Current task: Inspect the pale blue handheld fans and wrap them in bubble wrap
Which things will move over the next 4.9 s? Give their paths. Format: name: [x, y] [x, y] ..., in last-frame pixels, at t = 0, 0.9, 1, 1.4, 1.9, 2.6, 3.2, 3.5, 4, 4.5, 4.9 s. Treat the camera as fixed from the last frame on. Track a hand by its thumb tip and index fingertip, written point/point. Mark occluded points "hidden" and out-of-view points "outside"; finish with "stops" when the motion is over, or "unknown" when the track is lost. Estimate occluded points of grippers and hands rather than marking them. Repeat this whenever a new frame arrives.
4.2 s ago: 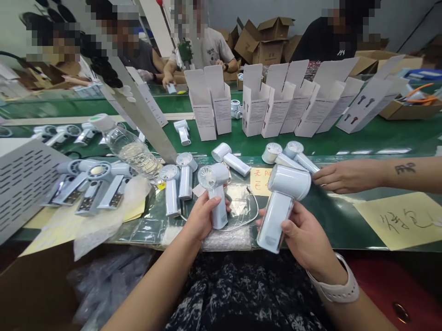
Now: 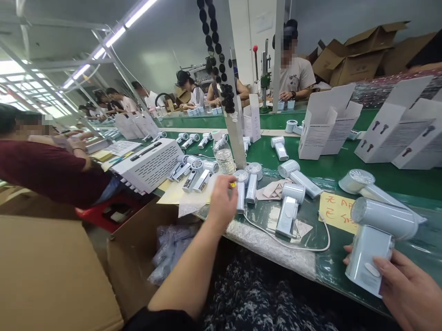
pale blue handheld fan: [376, 241] [390, 234] [387, 233] [379, 233] [372, 230] [305, 240] [250, 231] [161, 273] hidden hidden hidden
pale blue handheld fan: [289, 208] [289, 208] [289, 208] [289, 208] [289, 208] [289, 208] [289, 208] [289, 208] [288, 205] [292, 205] [344, 206]
bubble wrap bag: [192, 202] [259, 203] [284, 216] [281, 199] [281, 198] [275, 190] [252, 228] [160, 247] hidden hidden hidden
bubble wrap bag: [213, 183] [213, 183] [213, 183] [213, 183] [213, 183] [213, 183] [213, 183] [213, 183] [202, 174] [245, 198] [279, 212]
left hand: [235, 189]/[237, 183] [243, 167]/[258, 163] [277, 180]/[273, 168] [292, 209]/[300, 197] [290, 231]/[283, 235] [293, 222]/[308, 214] [231, 214]/[239, 192] [140, 186]/[140, 181] [196, 169]/[193, 174] [246, 189]/[239, 172] [280, 193]/[284, 180]
right hand: [373, 252]/[359, 246] [377, 246]/[371, 239] [369, 246]/[366, 238] [370, 242]/[363, 235] [362, 243]/[359, 236] [303, 249]/[299, 233] [254, 303]/[246, 234] [303, 214]/[299, 210] [285, 214]/[304, 194] [282, 232]/[280, 211] [354, 225]/[356, 205]

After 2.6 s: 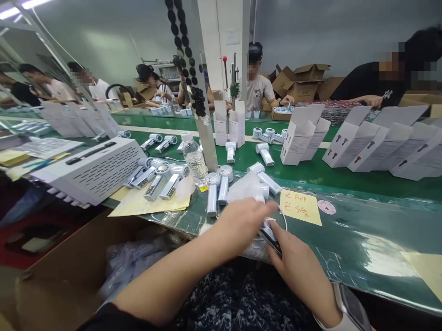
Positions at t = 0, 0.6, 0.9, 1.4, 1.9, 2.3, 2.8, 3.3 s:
pale blue handheld fan: [271, 234] [223, 234] [113, 305] hidden hidden hidden hidden hidden
pale blue handheld fan: [263, 191] [263, 191] [263, 191] [257, 204] [259, 204] [296, 200] [306, 204] [306, 210]
bubble wrap bag: [245, 191] [225, 229] [113, 272] hidden hidden hidden hidden hidden
bubble wrap bag: [184, 189] [184, 189] [184, 189] [171, 180] [217, 201] [249, 212] [247, 203] [249, 220]
left hand: [261, 218]/[272, 210] [204, 216]/[212, 193] [84, 198]/[84, 191] [163, 175]/[159, 180] [218, 191]/[211, 175] [250, 194]/[252, 182] [250, 222]/[256, 211] [251, 224]/[250, 226]
right hand: [269, 241]/[266, 229] [228, 298]/[219, 236] [268, 210]/[266, 208] [254, 213]/[269, 193] [252, 230]/[250, 211] [304, 215]/[306, 199] [299, 223]/[302, 207] [311, 214]/[304, 208]

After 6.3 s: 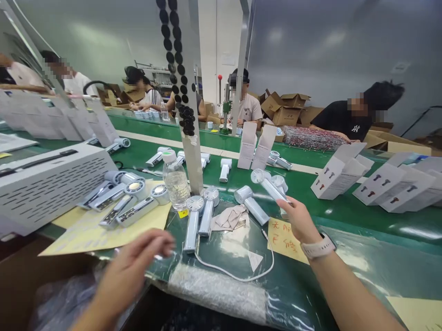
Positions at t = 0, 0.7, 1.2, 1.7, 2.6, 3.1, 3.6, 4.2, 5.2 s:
pale blue handheld fan: [268, 185] [209, 247] [197, 244] [208, 254] [203, 275] [199, 271] [216, 255] [237, 267] [237, 267]
pale blue handheld fan: [280, 186] [231, 238] [223, 237] [225, 244] [231, 260] [253, 244] [311, 285] [297, 301] [296, 306]
white charging cable: [236, 279] [246, 274] outside outside outside [217, 312] [212, 268] stops
left hand: [189, 245]/[197, 248] [206, 270]/[229, 236] [163, 263]/[212, 256] [176, 289]/[221, 268] [170, 309]/[225, 285] [231, 245]/[232, 222] [250, 327]/[254, 271] [256, 319]/[258, 268] [254, 299]/[250, 279]
right hand: [275, 196]/[273, 201] [259, 256]/[254, 260] [232, 325]/outside [232, 320]/outside [246, 308]/outside [276, 329]/[255, 247] [303, 328]/[288, 282] [291, 319]/[274, 295] [291, 311]/[275, 298]

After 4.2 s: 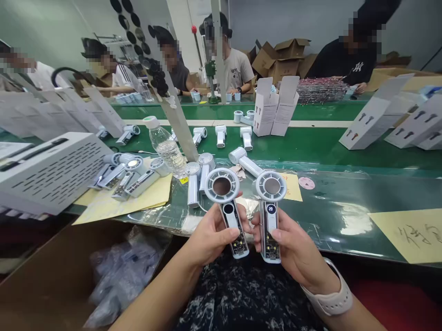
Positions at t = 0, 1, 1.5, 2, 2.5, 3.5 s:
pale blue handheld fan: [228, 208] [228, 208] [226, 206] [233, 214] [241, 214] [244, 223]
pale blue handheld fan: [270, 213] [271, 217] [271, 218] [274, 221] [275, 221] [287, 230]
left hand: [239, 232]/[242, 202] [238, 220]/[238, 212] [237, 216]/[236, 204] [232, 209]/[233, 205] [240, 225]/[241, 204] [242, 220]/[252, 209]
right hand: [268, 228]/[257, 219] [270, 225]/[259, 221] [271, 223]/[260, 224] [284, 209]/[263, 214] [286, 211]/[271, 211] [294, 214]/[283, 201]

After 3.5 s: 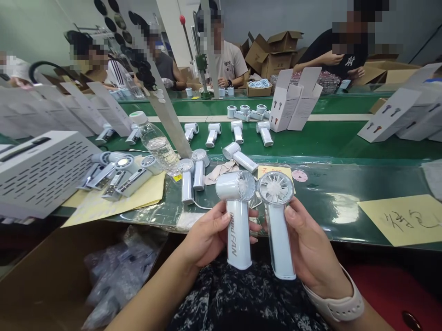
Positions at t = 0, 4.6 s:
pale blue handheld fan: [237, 131] [207, 200]
pale blue handheld fan: [264, 133] [223, 192]
left hand: [234, 214]/[245, 203] [194, 197]/[219, 194]
right hand: [285, 205]/[275, 194] [226, 225]/[224, 218]

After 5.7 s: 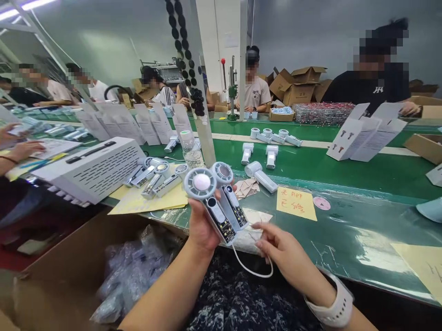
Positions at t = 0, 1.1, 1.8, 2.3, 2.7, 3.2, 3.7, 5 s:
pale blue handheld fan: [209, 202] [207, 207] [186, 207] [204, 231] [218, 239] [221, 233] [250, 243] [230, 220]
pale blue handheld fan: [229, 193] [231, 200] [209, 196] [225, 224] [239, 241] [241, 235] [246, 200] [267, 222]
white charging cable: [250, 270] [245, 267] [275, 239] [258, 231] [258, 231] [258, 231] [258, 231] hidden
small pale pink cloth: [247, 188] [247, 188] [247, 188] [234, 176] [245, 202] [250, 193] [267, 198] [267, 198]
left hand: [193, 200]/[220, 199] [189, 199]/[223, 210] [166, 209]/[203, 214] [187, 225]/[219, 242] [200, 228]/[228, 256] [207, 216]/[229, 244] [238, 261]/[249, 231] [238, 244]/[241, 222]
right hand: [256, 240]/[250, 234] [244, 243]/[245, 262] [271, 212]/[270, 219] [248, 180]/[243, 182] [244, 219]/[232, 189] [246, 187]/[243, 194] [249, 245]/[238, 220] [273, 241]/[262, 225]

